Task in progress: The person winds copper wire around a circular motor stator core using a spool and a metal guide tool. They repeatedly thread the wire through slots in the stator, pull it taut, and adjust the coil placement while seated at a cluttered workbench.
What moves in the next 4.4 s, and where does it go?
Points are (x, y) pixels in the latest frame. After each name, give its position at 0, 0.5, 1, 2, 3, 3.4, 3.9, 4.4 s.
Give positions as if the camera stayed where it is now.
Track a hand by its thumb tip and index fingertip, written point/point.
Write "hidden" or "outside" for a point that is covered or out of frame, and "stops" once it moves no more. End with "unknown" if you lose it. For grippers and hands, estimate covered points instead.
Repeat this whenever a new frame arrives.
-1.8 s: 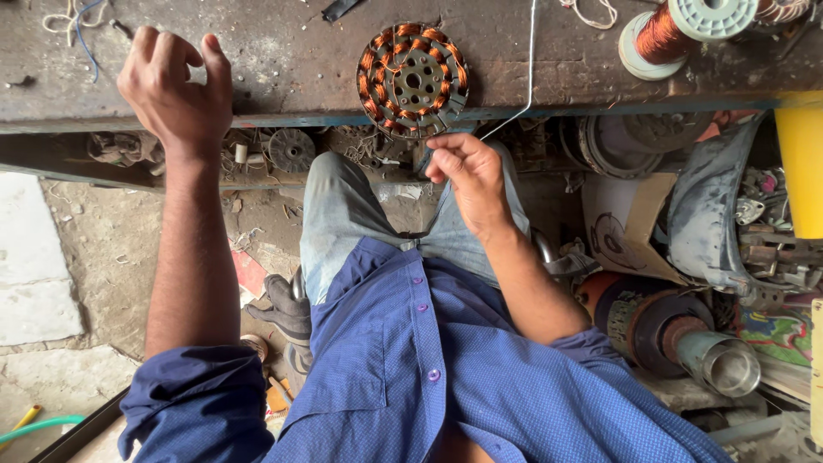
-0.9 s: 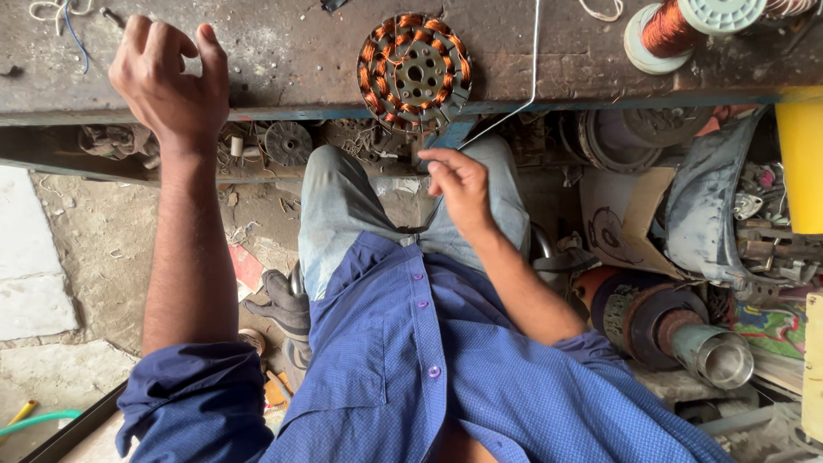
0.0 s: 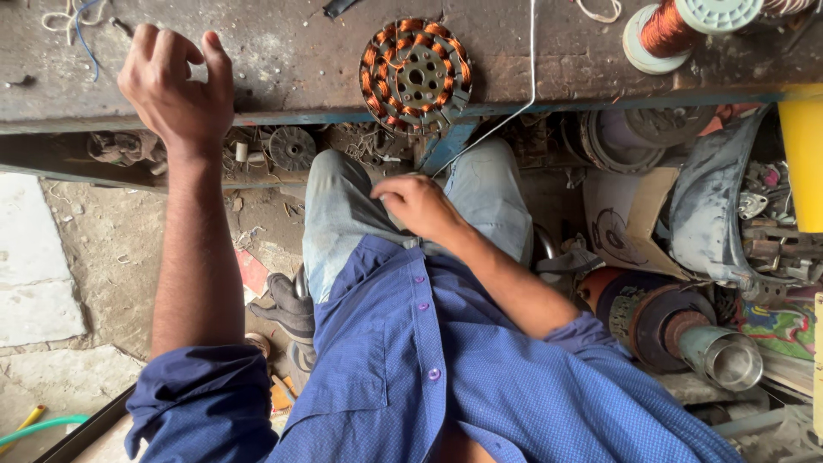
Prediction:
thin copper wire strand: hidden hidden (437, 138) (411, 138) (441, 135) (443, 135) hidden hidden
left hand: (199, 47)/(194, 71) (213, 37)/(200, 63) (212, 37)/(202, 65) (207, 46)/(201, 70) (202, 41)/(200, 63) (203, 43)/(202, 67) stops
right hand: (382, 193)/(370, 188) (430, 145)/(421, 139) (450, 156)/(439, 152) (416, 159)/(406, 151) (456, 160)/(449, 151) (456, 155)/(449, 150) (393, 188)/(376, 182) (415, 157)/(401, 136)

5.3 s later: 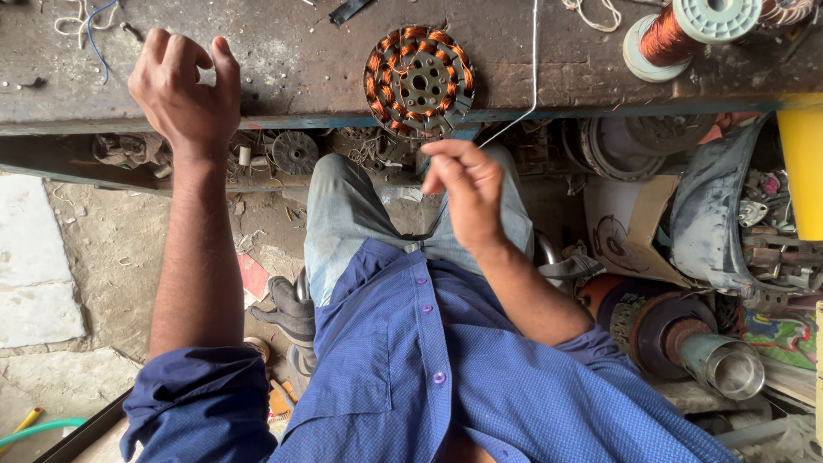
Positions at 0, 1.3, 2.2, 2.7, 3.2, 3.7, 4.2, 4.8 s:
thin copper wire strand: hidden hidden (410, 173) (419, 188) (419, 170) (425, 165) (416, 180) (347, 177)
left hand: (209, 52)/(205, 75) (202, 48)/(202, 73) (384, 154)/(398, 167) (397, 177)/(396, 188) (417, 179)/(419, 197) (424, 193)/(424, 210) (411, 211)/(414, 217) (265, 206)/(275, 208)
right hand: (439, 160)/(426, 153) (457, 166)/(444, 167) (437, 206)/(436, 186) (440, 224)/(439, 210) (430, 188)/(430, 161) (437, 152)/(429, 147) (434, 165)/(423, 162) (422, 157)/(442, 133)

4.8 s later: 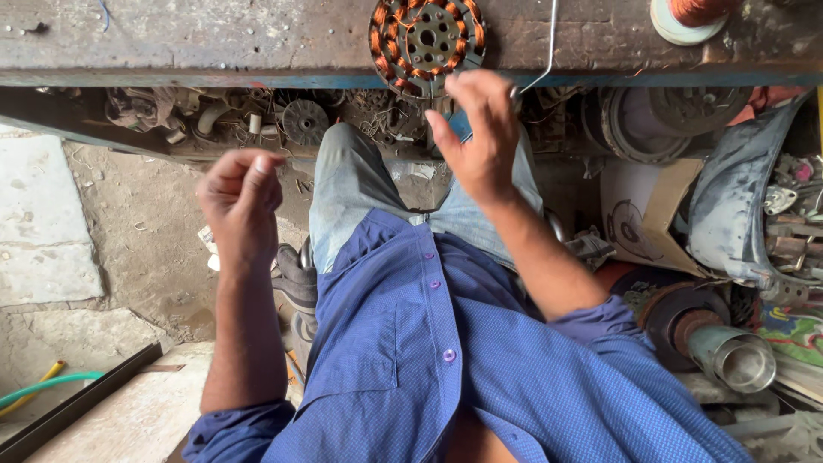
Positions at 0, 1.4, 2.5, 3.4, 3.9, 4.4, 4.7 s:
copper wire spool: (694, 10) (694, 10) hidden (592, 119) (725, 7) (709, 46) (521, 135)
thin copper wire strand: (354, 135) hidden (400, 80) (499, 97) (556, 107) (374, 109) (395, 119)
left hand: (269, 161)/(280, 164) (348, 133)/(292, 106) (386, 218)/(361, 154) (541, 147)/(568, 124) (479, 197)/(470, 202) (397, 206)/(383, 177) (443, 145)/(475, 118)
right hand: (432, 114)/(454, 87) (530, 161)/(530, 160) unknown

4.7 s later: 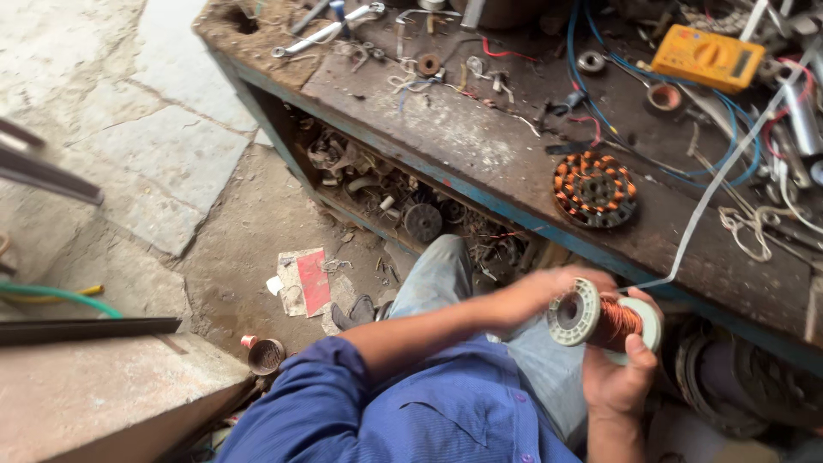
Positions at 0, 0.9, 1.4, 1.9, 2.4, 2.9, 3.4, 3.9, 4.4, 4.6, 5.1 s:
copper wire spool: (604, 322) (657, 323) (634, 313) (700, 310) (599, 416) (822, 440) (633, 409) (619, 368) (790, 351) (813, 318) (814, 318)
thin copper wire strand: (520, 246) (562, 303) (561, 273) (558, 225) (544, 226) (533, 227) (544, 230) (550, 223) (546, 226) (571, 250) (592, 241)
left hand: (572, 282)/(599, 282) (520, 303)/(522, 309) (533, 289)/(542, 288) (498, 294)/(469, 287) (730, 203)/(707, 208) (592, 397)/(595, 396) (684, 293)/(652, 283) (628, 363)/(628, 355) (521, 249)/(522, 232) (523, 317)/(528, 313) (562, 382)/(559, 376)
right hand: (640, 336)/(647, 294) (680, 343)/(689, 307) (663, 327)/(666, 295) (698, 317)/(767, 315) (657, 434)/(628, 373) outside (675, 428)/(686, 377) (625, 380)/(648, 344) (794, 355)/outside (794, 313)/outside (614, 309)/(614, 291)

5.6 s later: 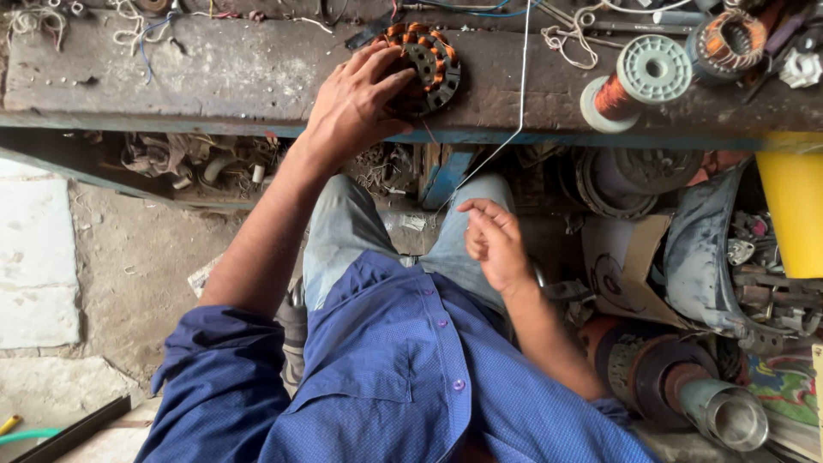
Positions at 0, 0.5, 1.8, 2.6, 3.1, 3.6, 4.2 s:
round stator with copper coils: (415, 68) (418, 63) (415, 66) (406, 92) stops
thin copper wire strand: (437, 148) (445, 154) (499, 161) (419, 188) (417, 169) (426, 190) (414, 176)
left hand: (406, 130)/(413, 64) (416, 115)/(410, 80) (414, 114)/(404, 87) (371, 168)/(368, 155) (416, 244)/(392, 250) (445, 287)/(417, 283) (442, 270)/(423, 272)
right hand: (477, 212)/(465, 211) (469, 223)/(455, 219) (609, 239)/(589, 229) (436, 269)/(425, 264) (420, 262)/(416, 249) (420, 254)/(422, 253) (439, 207)/(423, 179)

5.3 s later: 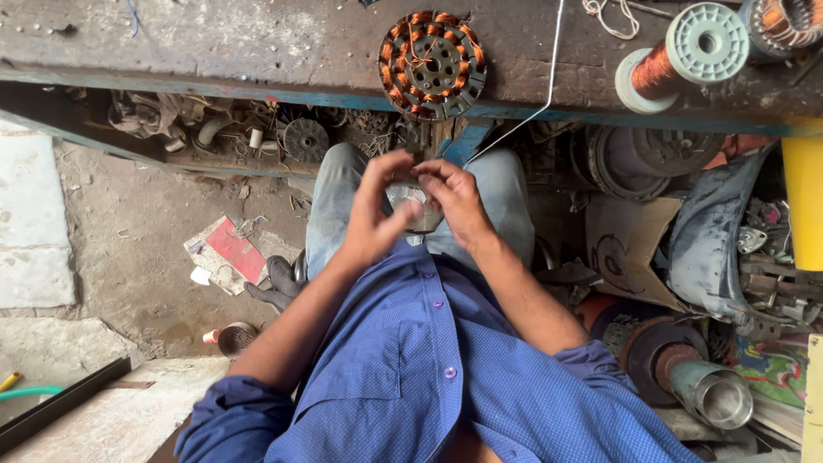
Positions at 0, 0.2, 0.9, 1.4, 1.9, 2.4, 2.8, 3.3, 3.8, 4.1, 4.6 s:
thin copper wire strand: (422, 144) (429, 147) (437, 143) (413, 175) (417, 177) (427, 164) (431, 171) (396, 167) (419, 174) (415, 156) hidden
left hand: (421, 204)/(410, 157) (412, 143)/(412, 129) (448, 184)/(450, 172) (353, 157)/(355, 156) (413, 172)/(412, 164) (407, 122)/(412, 118) (437, 141)/(439, 143) (359, 125)/(362, 128) (405, 154)/(401, 147) (398, 113)/(404, 113) (398, 127)/(400, 125)
right hand: (422, 178)/(415, 174) (418, 193)/(411, 187) (426, 215)/(423, 216) (420, 218)/(412, 214) (420, 223)/(413, 219) (427, 218)/(420, 216) (431, 214)/(424, 211) (430, 215)/(424, 211) (429, 216)/(424, 212) (431, 215)/(424, 213) (434, 222)/(428, 222)

